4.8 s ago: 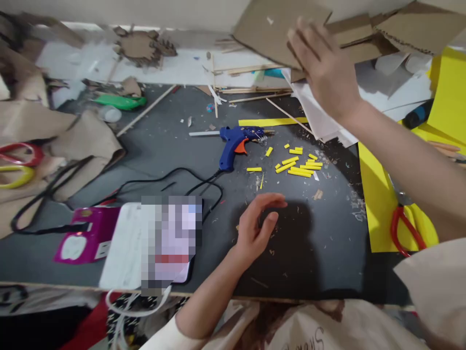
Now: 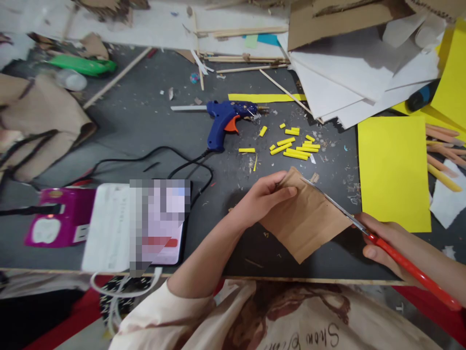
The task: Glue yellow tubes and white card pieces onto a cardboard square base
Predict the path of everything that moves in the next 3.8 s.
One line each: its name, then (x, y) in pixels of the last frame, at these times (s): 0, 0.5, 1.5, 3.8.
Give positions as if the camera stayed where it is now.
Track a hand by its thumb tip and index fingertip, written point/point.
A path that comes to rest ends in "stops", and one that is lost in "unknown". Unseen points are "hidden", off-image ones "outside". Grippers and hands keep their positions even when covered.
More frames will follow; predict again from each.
brown cardboard square: (304, 216) (309, 238) (309, 238) (311, 247)
scissors with red and yellow handles: (366, 233) (361, 234) (358, 228) (348, 223)
left hand: (301, 189)/(296, 193) (312, 202)/(307, 207) (312, 201)/(306, 207) (318, 210)/(310, 214)
right hand: (358, 244)/(349, 236) (360, 255)/(337, 241) (366, 248)/(344, 239) (339, 236)/(332, 235)

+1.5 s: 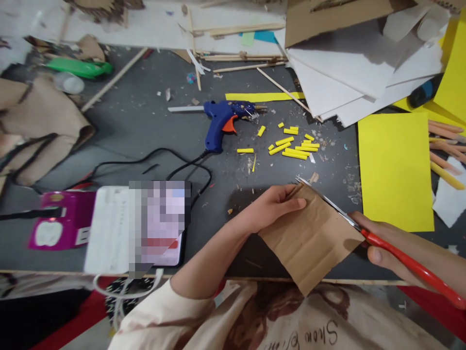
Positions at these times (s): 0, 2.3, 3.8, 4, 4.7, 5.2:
brown cardboard square: (309, 239) (311, 247) (290, 179) (297, 178) (313, 188) (315, 210)
scissors with red and yellow handles: (358, 229) (348, 225) (379, 199) (367, 189) (369, 166) (358, 179)
left hand: (311, 201)/(305, 207) (317, 210)/(310, 214) (262, 160)/(271, 153) (270, 163)/(278, 153) (280, 169)/(300, 175) (300, 211)/(301, 198)
right hand: (366, 250)/(345, 239) (339, 237)/(333, 235) (394, 211)/(364, 209) (360, 203)/(362, 206) (345, 191)/(348, 179) (348, 203)/(342, 194)

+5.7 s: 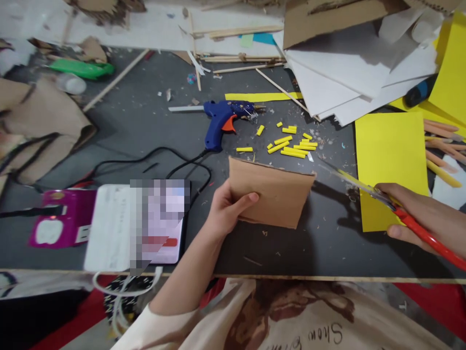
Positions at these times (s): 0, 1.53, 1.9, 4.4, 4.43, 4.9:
brown cardboard square: (270, 193) (280, 208) (281, 209) (296, 229) stops
scissors with red and yellow handles: (382, 198) (359, 214) (365, 220) hidden hidden hidden
left hand: (259, 195)/(254, 180) (265, 203)/(265, 186) (267, 205)/(267, 186) (285, 218)/(288, 196) stops
right hand: (377, 224)/(369, 200) (358, 235)/(352, 216) (373, 251)/(348, 214) unknown

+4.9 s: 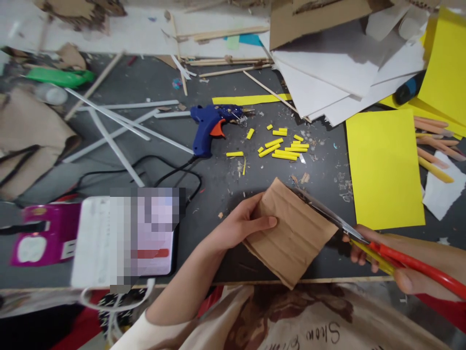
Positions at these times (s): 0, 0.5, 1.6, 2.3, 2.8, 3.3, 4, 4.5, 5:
brown cardboard square: (291, 233) (295, 238) (302, 248) (302, 245) (285, 200) (295, 199) (298, 196) stops
scissors with red and yellow handles: hidden (349, 232) hidden (342, 223) (393, 176) (383, 173) stops
left hand: (280, 221)/(283, 200) (285, 224)/(287, 204) (294, 234)/(297, 213) (292, 229)/(294, 208) (267, 207)/(250, 172) (302, 230)/(300, 186) (302, 225)/(301, 182) (305, 225)/(301, 182) (308, 219)/(309, 185)

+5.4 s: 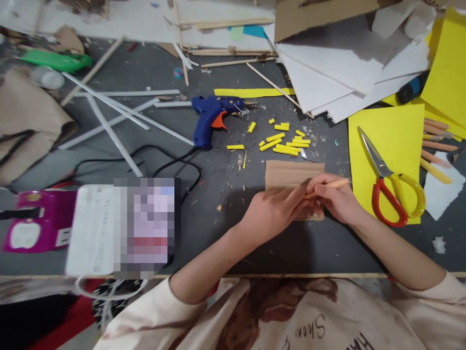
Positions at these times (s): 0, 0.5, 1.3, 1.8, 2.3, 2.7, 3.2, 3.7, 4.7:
brown cardboard square: (294, 185) (294, 185) (303, 191) (300, 190) (299, 191) (300, 188) (299, 192) (301, 186) (299, 190)
orange pencil: (328, 188) (335, 173) (331, 175) (326, 181) (324, 182) (310, 193) (310, 190) (314, 196) (319, 194)
left hand: (305, 198)/(303, 195) (264, 167)/(268, 156) (285, 193)/(293, 198) (279, 188)/(287, 190) (278, 187)/(276, 187) (264, 183)/(271, 185) (263, 180)/(271, 184) stops
right hand: (311, 187)/(306, 193) (338, 162)/(328, 168) (312, 168)/(308, 165) (307, 174)/(309, 179) (304, 176)/(308, 182) (293, 189)/(296, 193) (292, 188)/(292, 191) (291, 199)/(294, 202) (295, 206)/(310, 213)

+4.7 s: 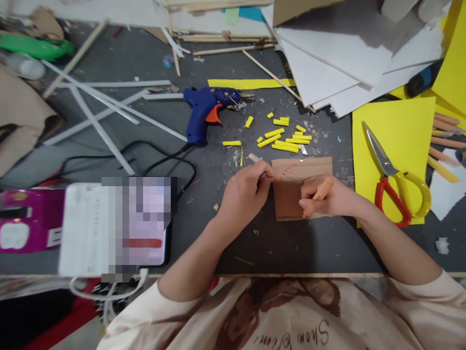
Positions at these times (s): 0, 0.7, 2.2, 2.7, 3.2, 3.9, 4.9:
brown cardboard square: (299, 189) (305, 192) (312, 199) (314, 195) (307, 200) (308, 199) (298, 189)
orange pencil: (320, 193) (335, 171) (333, 178) (350, 167) (321, 164) (347, 188) (347, 154)
left hand: (262, 177)/(270, 181) (271, 180)/(281, 167) (301, 203)/(304, 196) (300, 203)/(304, 197) (301, 205)/(301, 199) (305, 217)/(304, 213) (300, 217)/(311, 200)
right hand: (294, 205)/(310, 213) (311, 166)/(308, 165) (312, 171)/(313, 174) (329, 155)/(322, 155) (294, 156)/(285, 157) (313, 179)/(321, 186) (320, 143)/(322, 162)

